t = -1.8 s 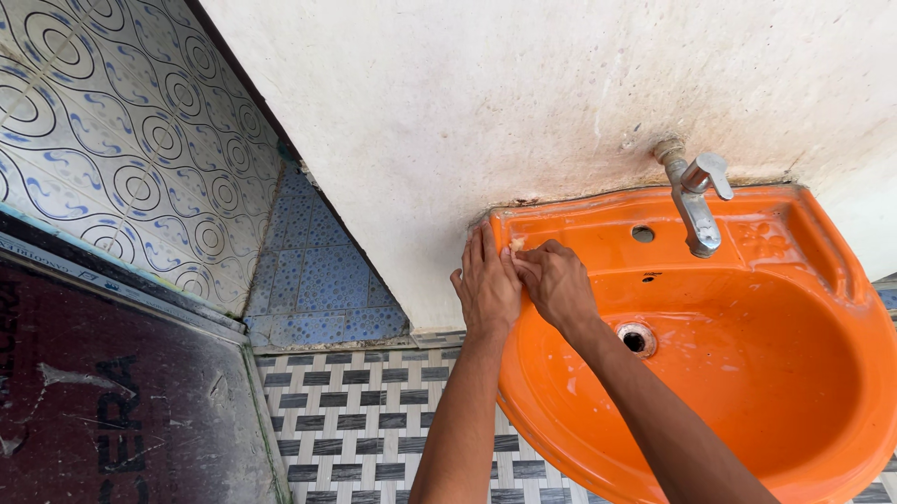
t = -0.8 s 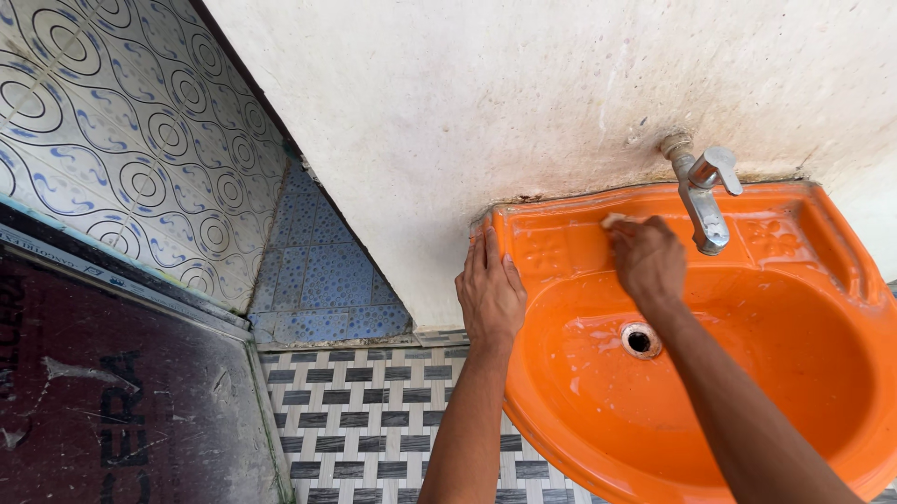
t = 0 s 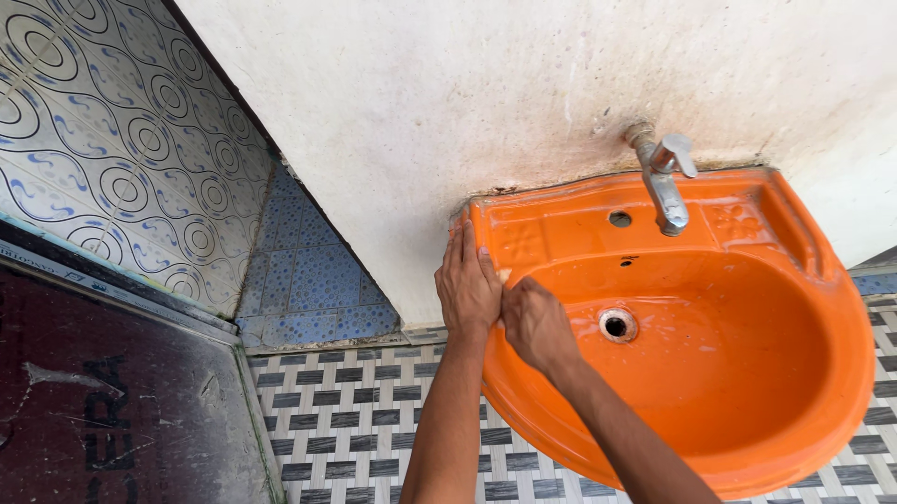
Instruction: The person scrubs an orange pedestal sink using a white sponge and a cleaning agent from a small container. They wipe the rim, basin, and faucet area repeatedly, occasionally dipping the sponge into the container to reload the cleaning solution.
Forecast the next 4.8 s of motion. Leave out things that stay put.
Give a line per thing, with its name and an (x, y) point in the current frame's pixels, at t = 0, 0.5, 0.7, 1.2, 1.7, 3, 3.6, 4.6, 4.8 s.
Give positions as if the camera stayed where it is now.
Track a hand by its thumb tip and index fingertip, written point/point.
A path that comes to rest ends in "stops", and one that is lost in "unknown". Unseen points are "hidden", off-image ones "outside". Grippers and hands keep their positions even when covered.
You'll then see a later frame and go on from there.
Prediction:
small off-white sponge: (505, 277) (590, 403) (672, 445) outside outside (651, 434) hidden (713, 485) (718, 484)
left hand: (481, 245)/(464, 219) (517, 311)/(491, 269) (543, 341)/(514, 297) outside/(819, 466) outside/(750, 490) (639, 450)/(637, 438) (622, 454)/(621, 450) (728, 488)/(712, 478) (729, 491)/(718, 483)
right hand: (507, 306)/(501, 306) (618, 418)/(607, 407) (710, 476)/(689, 445) outside outside (656, 453)/(657, 448) (620, 448)/(618, 436) (721, 487)/(702, 484) (724, 483)/(703, 486)

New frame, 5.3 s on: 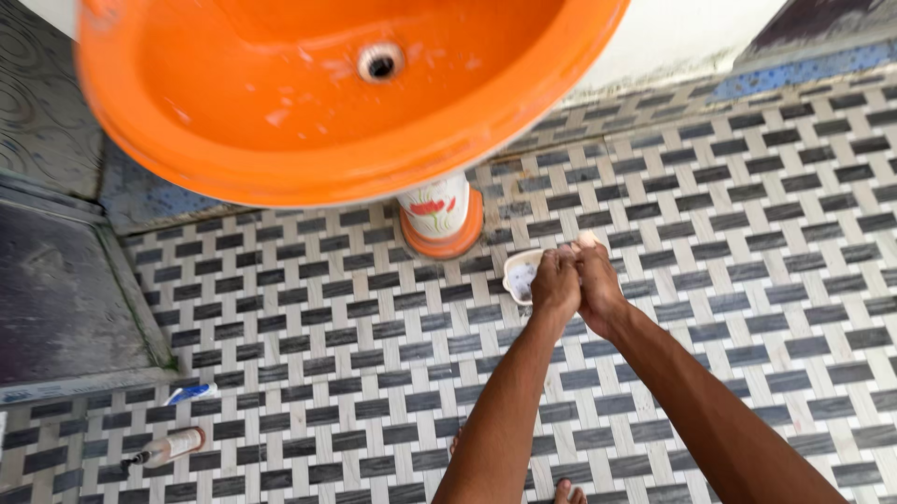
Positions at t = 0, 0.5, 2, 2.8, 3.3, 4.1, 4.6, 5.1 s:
small off-white sponge: (584, 241) (550, 38) outside outside outside outside outside outside
left hand: (565, 252)/(567, 256) (507, 104)/(501, 91) (202, 17)/outside (197, 3)/outside (197, 0)/outside (201, 11)/outside (196, 7)/outside (202, 10)/outside
right hand: (573, 255)/(573, 242) (542, 79)/(544, 61) outside outside outside outside outside outside

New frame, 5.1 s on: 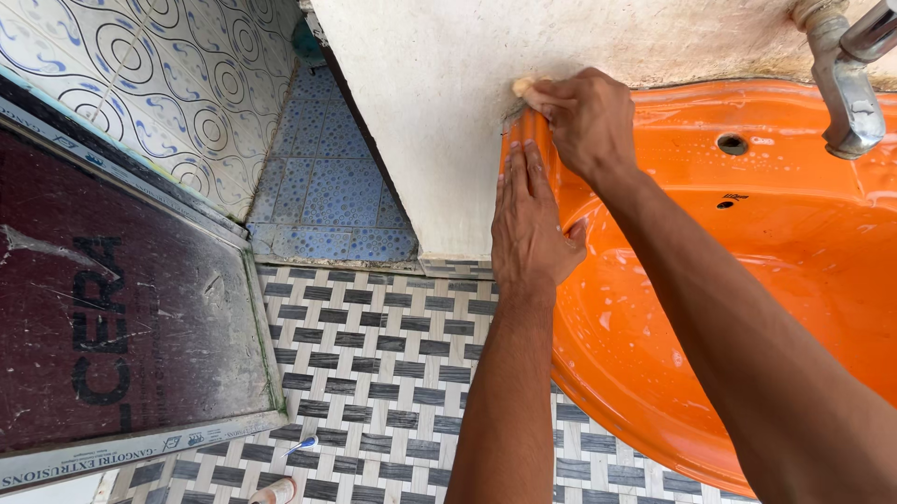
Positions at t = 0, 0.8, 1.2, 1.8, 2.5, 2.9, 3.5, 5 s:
small off-white sponge: (527, 90) (520, 161) (538, 263) (846, 397) outside outside outside outside
left hand: (580, 224)/(525, 141) (573, 254)/(521, 176) (594, 328)/(523, 266) (881, 470)/(767, 371) (838, 397)/(783, 350) (867, 402)/(779, 355) outside/(893, 366) outside/(893, 323)
right hand: (543, 104)/(542, 89) (555, 184)/(538, 166) (556, 294)/(548, 279) outside/(873, 399) outside outside outside outside

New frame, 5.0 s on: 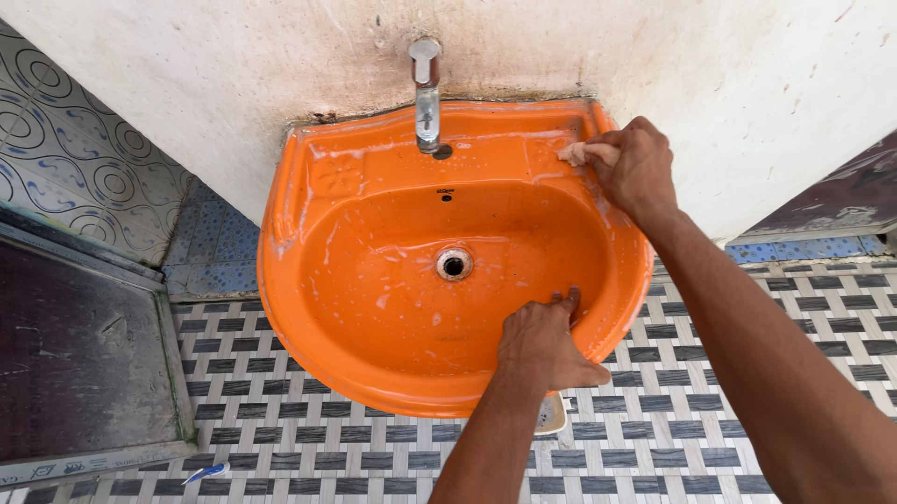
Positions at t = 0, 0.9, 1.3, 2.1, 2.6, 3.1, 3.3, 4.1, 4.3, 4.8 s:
small off-white sponge: (576, 154) (591, 202) (566, 156) (454, 150) (461, 152) (562, 164) (607, 208) (591, 228) (578, 243) (542, 258)
left hand: (596, 382)/(566, 290) (604, 389)/(568, 312) (602, 383)/(563, 297) (605, 366)/(573, 337) (601, 388)/(574, 303) (598, 379)/(566, 292) (597, 371)/(567, 293) (486, 353)/(453, 347) (435, 328)/(413, 330) (394, 303)/(392, 318)
right hand: (590, 158)/(591, 143) (597, 223)/(601, 210) (570, 167)/(574, 169) (457, 157)/(462, 158) (480, 160)/(475, 151) (568, 182)/(580, 179) (596, 225)/(618, 224) (593, 231)/(608, 219) (583, 254)/(591, 244) (421, 350)/(428, 344)

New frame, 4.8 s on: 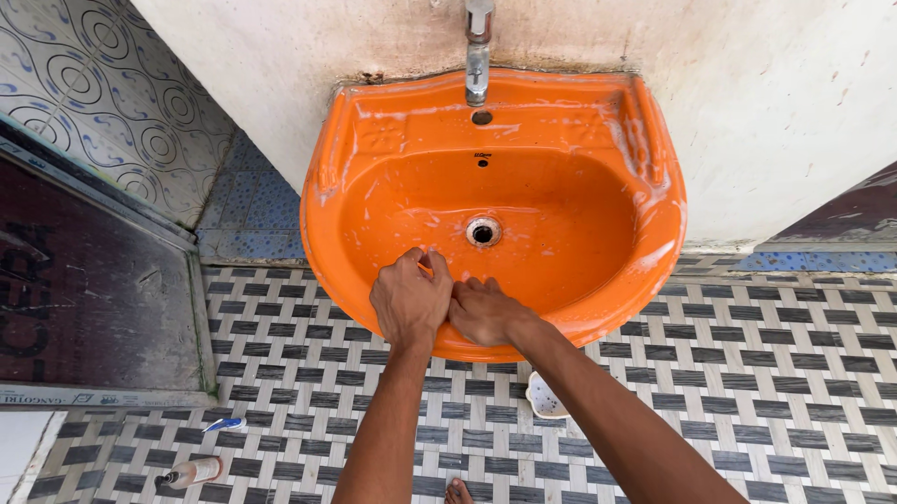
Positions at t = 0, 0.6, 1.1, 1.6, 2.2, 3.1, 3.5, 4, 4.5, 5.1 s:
small off-white sponge: (573, 227) (537, 242) (464, 262) (476, 299) (481, 272) (507, 280) (539, 219) (516, 244) (493, 269) (494, 228)
left hand: (433, 252)/(428, 268) (430, 256)/(425, 267) (429, 248)/(424, 255) (408, 241)/(403, 251) (377, 241)/(378, 228) (383, 234)/(383, 222) (383, 234)/(382, 221) (375, 224)/(383, 215) stops
right hand: (451, 304)/(457, 301) (540, 241)/(555, 242) (474, 281)/(471, 275) (482, 312)/(488, 301) (471, 266)/(486, 274) (521, 278)/(519, 278) (535, 218)/(561, 232) (415, 227)/(421, 226) (488, 264)/(506, 276) (508, 231)/(500, 230)

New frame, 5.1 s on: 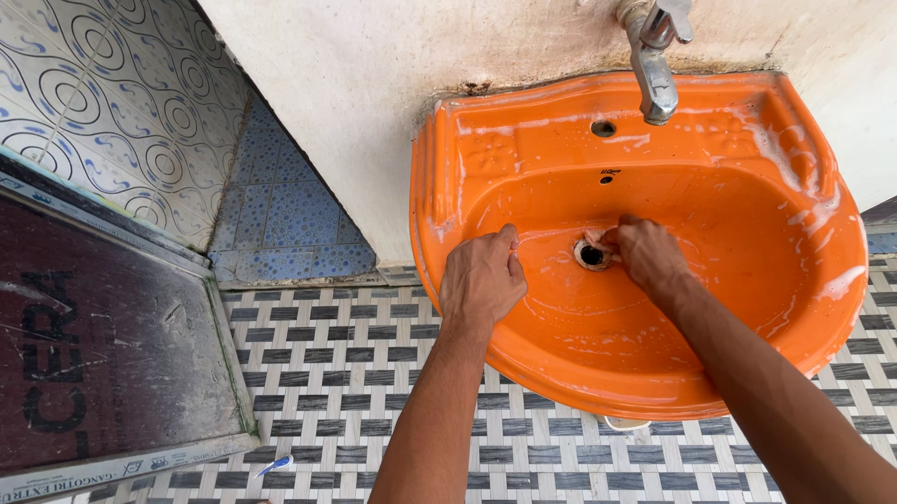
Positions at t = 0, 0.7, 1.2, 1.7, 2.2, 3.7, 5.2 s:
small off-white sponge: (597, 241) (595, 251) (595, 252) (589, 251) (591, 251) (636, 227) (689, 229)
right hand: (616, 244)/(604, 243) (615, 252)/(613, 254) (610, 253)/(608, 251) (608, 265)/(603, 259) (611, 257)/(606, 255) (626, 233)/(648, 233) (736, 229)/(704, 201)

